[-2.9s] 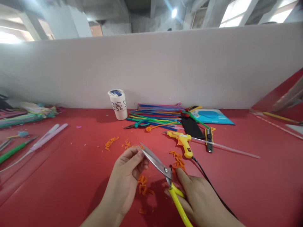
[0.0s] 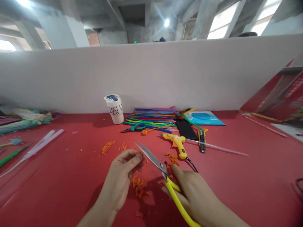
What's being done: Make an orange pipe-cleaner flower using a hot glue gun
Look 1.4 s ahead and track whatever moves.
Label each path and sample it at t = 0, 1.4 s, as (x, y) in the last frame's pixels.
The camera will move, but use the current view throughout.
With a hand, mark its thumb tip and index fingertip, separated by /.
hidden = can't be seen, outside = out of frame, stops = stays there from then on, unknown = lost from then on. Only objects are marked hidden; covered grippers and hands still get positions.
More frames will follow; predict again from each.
small orange pipe-cleaner piece: (142, 154) (134, 150)
left hand: (141, 156)/(141, 157) (137, 151)/(138, 154)

